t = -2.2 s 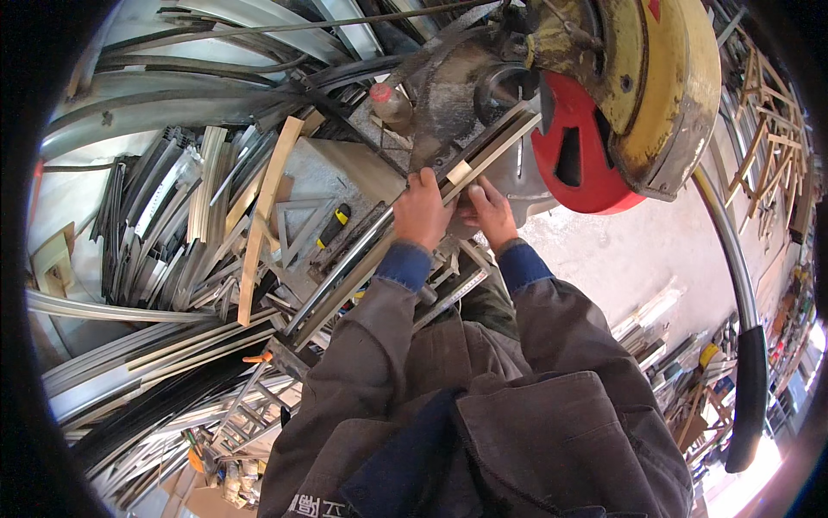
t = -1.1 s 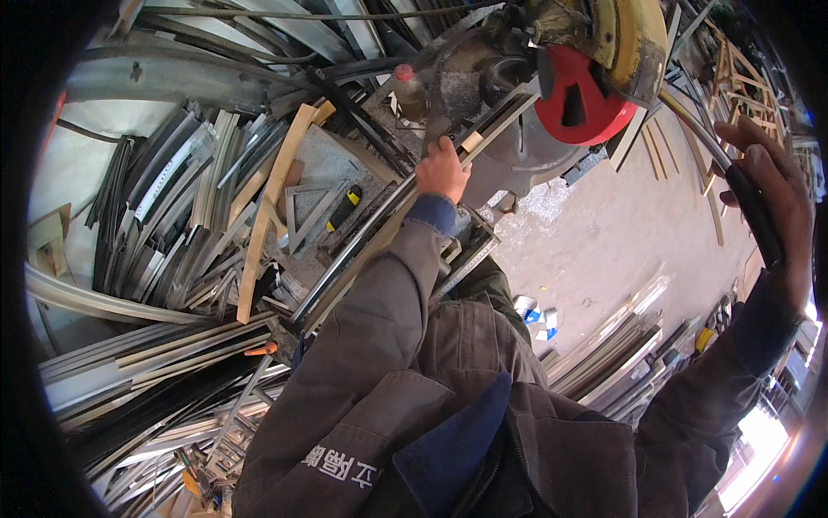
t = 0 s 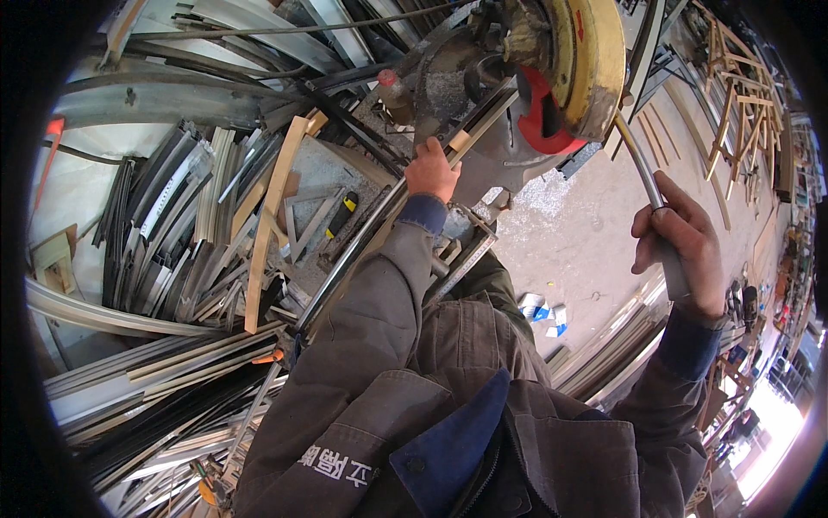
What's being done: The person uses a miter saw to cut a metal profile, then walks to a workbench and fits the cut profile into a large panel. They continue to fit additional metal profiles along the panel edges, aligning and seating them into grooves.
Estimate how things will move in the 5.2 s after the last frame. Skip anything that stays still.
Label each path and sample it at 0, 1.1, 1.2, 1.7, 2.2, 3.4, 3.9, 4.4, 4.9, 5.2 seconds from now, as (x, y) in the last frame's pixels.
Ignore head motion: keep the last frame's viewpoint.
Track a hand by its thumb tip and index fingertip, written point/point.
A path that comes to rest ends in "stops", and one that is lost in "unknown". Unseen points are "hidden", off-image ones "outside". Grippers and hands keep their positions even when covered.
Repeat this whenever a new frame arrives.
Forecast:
yellow miter saw head with red guard and lever: (576, 71) (567, 65) (571, 59) (557, 72) (565, 53) (571, 71) (566, 68) (563, 71) (564, 76) (562, 79)
right hand: (662, 211)/(653, 178) (646, 214)/(641, 187) (654, 223)/(643, 192) (667, 208)/(654, 180) (652, 219)/(632, 188) (630, 233)/(626, 199) (618, 240)/(605, 211) (607, 239)/(597, 226) (595, 242)/(589, 234) (585, 243)/(583, 224)

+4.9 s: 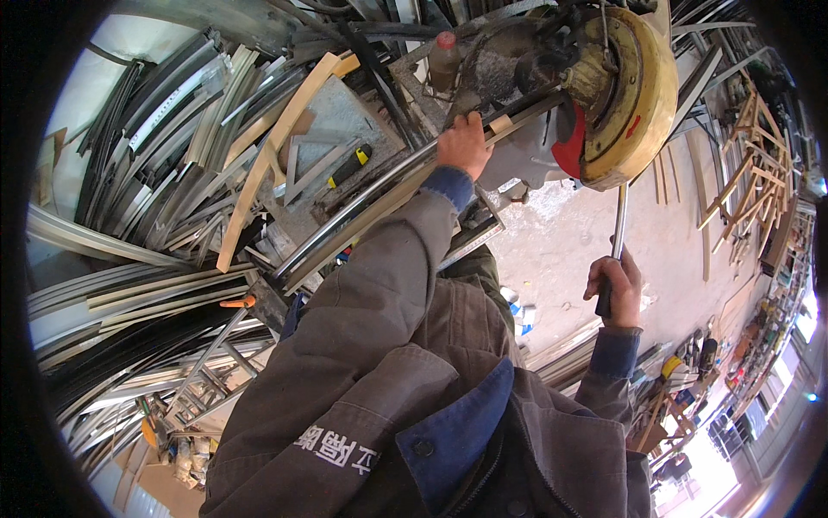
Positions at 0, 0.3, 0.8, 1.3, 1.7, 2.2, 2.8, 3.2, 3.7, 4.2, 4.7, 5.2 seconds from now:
long bronze metal profile: (408, 188) (407, 188) (407, 187) (405, 189) (406, 187) (406, 186) (402, 187) (403, 188) (397, 191) (402, 178) (396, 197) (387, 197)
yellow miter saw head with red guard and lever: (622, 100) (616, 100) (610, 103) (598, 106) (620, 101) (645, 93) (598, 106) (613, 102) (734, 104) (659, 60) stops
left hand: (493, 144)/(473, 120) (493, 144)/(472, 120) (493, 143)/(470, 118) (493, 145)/(470, 118) (491, 145)/(469, 119) (491, 144)/(470, 120) (489, 143)/(467, 121) (487, 145)/(465, 119) (486, 144)/(464, 121) (477, 149)/(454, 121) (474, 148)/(450, 124) (464, 152)/(444, 126)
right hand: (608, 259)/(602, 250) (595, 257)/(595, 239) (580, 253)/(583, 238) (558, 244)/(564, 231) (598, 269)/(601, 250) (664, 266)/(667, 238) (565, 245)/(562, 246) (590, 267)/(598, 242) (790, 231)/(766, 190) (684, 60)/(670, 43) (660, 38)/(652, 28) (604, 115)/(602, 106)

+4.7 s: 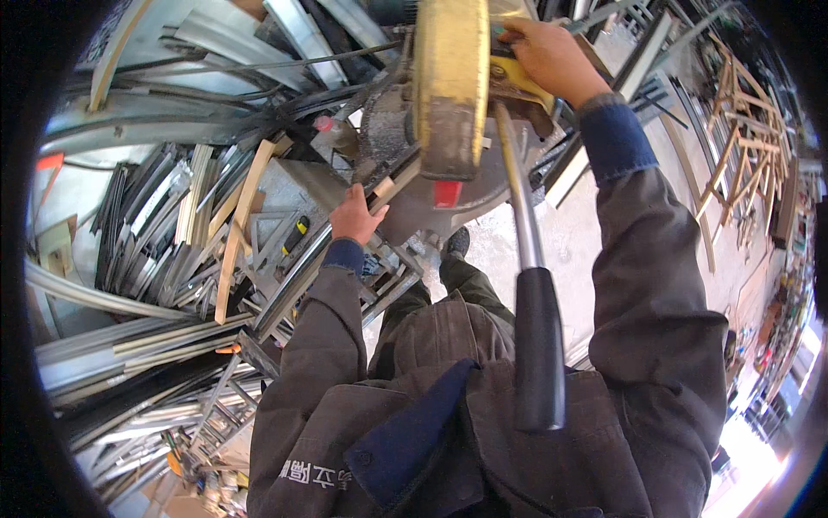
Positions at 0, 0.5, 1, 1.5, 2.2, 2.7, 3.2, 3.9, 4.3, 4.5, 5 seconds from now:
long bronze metal profile: (320, 263) (311, 264) (303, 278) (316, 269) (351, 258) (357, 271) (359, 278) (381, 279) (387, 291) (378, 294) (411, 299)
small wooden block: (383, 186) (383, 186) (383, 186) (383, 186) (383, 186) (385, 193) hidden hidden (153, 202) (82, 155) hidden
left hand: (384, 207)/(358, 190) (377, 212)/(356, 192) (374, 209)/(354, 189) (384, 211)/(354, 189) (388, 246)/(379, 233) (402, 195)/(397, 185) (403, 210)/(399, 201) (284, 255)/(278, 254) (170, 202)/(165, 204) (93, 156)/(87, 159) (141, 127)/(131, 121)
right hand: (513, 38)/(505, 29) (505, 142)/(505, 132) (525, 143)/(527, 141) (471, 267)/(467, 259) (404, 230)/(398, 238) (420, 253)/(416, 260) (428, 255)/(423, 262) (443, 254)/(434, 259) (446, 278)/(442, 283) (440, 279)/(435, 284) (449, 301)/(444, 305)

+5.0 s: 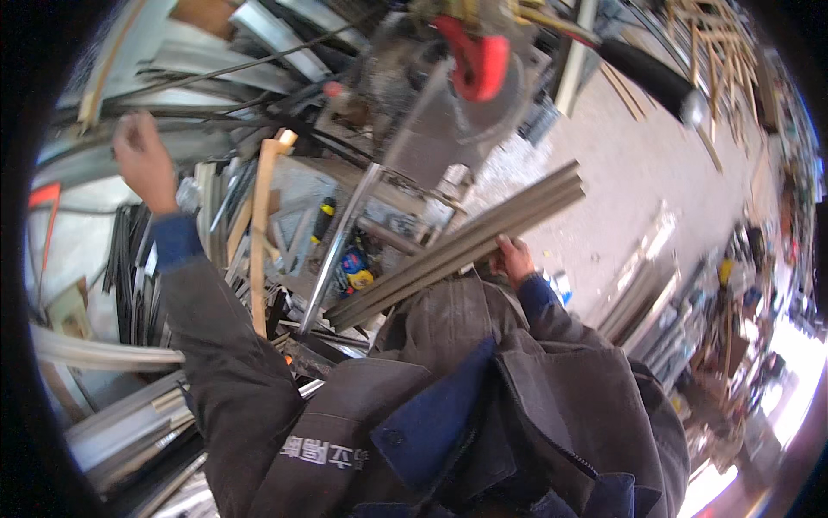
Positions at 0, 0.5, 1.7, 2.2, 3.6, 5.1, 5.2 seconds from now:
long bronze metal profile: (459, 246) (524, 242) (699, 161) (669, 146) hidden hidden hidden
left hand: (148, 111)/(134, 116) (467, 284)/(460, 246) (699, 170)/(687, 167) (664, 141)/(656, 130) (752, 173)/(748, 164) (776, 167)/(773, 161) (777, 167)/(774, 161)
right hand: (499, 236)/(494, 243) (562, 241)/(548, 254) (682, 280)/(676, 274) (707, 251)/(702, 252) unknown

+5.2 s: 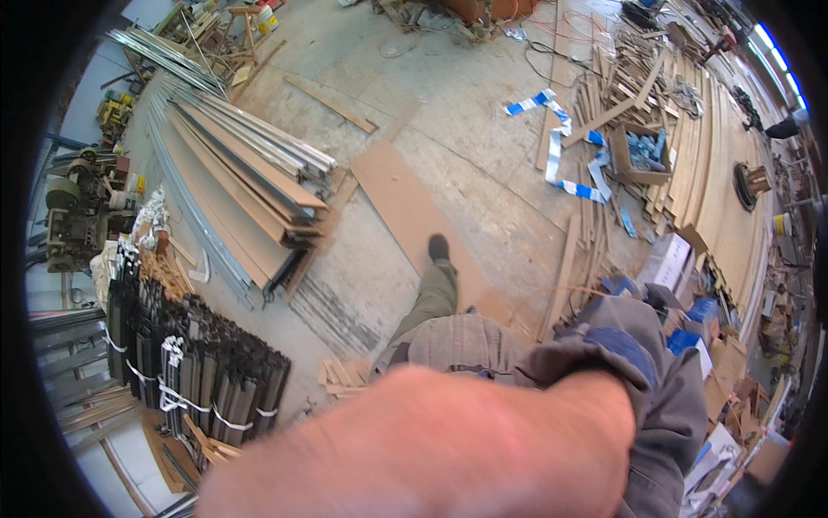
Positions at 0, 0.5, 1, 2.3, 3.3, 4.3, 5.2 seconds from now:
long bronze metal profile: hidden (393, 154) (447, 100) outside outside outside outside
left hand: (387, 373)/(377, 369) (388, 173)/(379, 171) (430, 125)/(420, 123) outside outside outside outside
right hand: outside/(348, 476) (559, 146)/(555, 150) (562, 154)/(559, 157) (621, 3)/(619, 7) (625, 4)/(626, 9) outside outside

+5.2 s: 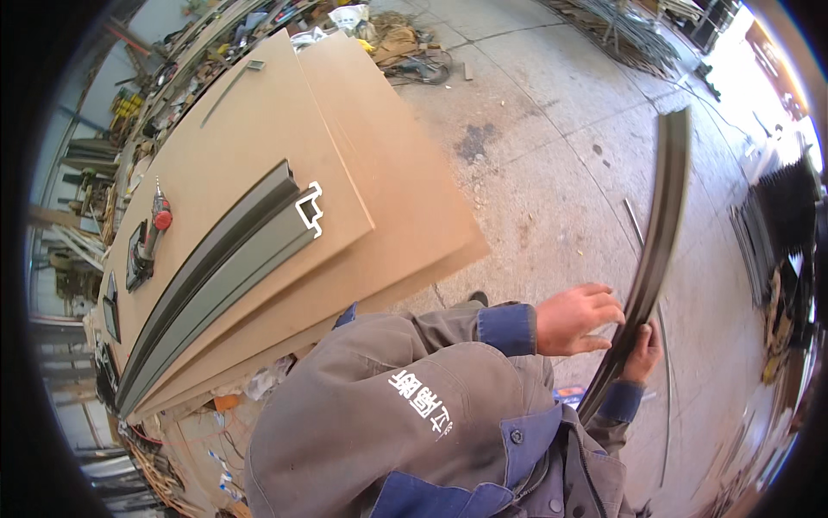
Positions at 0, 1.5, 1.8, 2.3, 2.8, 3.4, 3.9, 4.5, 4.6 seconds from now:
long bronze metal profile: (642, 298) (427, 97) (400, 107) (389, 102) (390, 100) (391, 101) (387, 97) stops
left hand: (603, 342)/(618, 317) (463, 174)/(451, 169) (453, 190)/(439, 187) (455, 195)/(443, 193) (453, 190)/(441, 191) (449, 195)/(443, 196) (419, 136)/(435, 135) (416, 154)/(428, 164) (416, 155)/(428, 166)
right hand: (647, 322)/(644, 312) (410, 46)/(402, 55) (380, 73)/(376, 82) (377, 74)/(377, 85) (376, 73)/(380, 84) (376, 72)/(379, 82) (373, 70)/(376, 82) (368, 52)/(370, 64) (366, 52)/(369, 64)

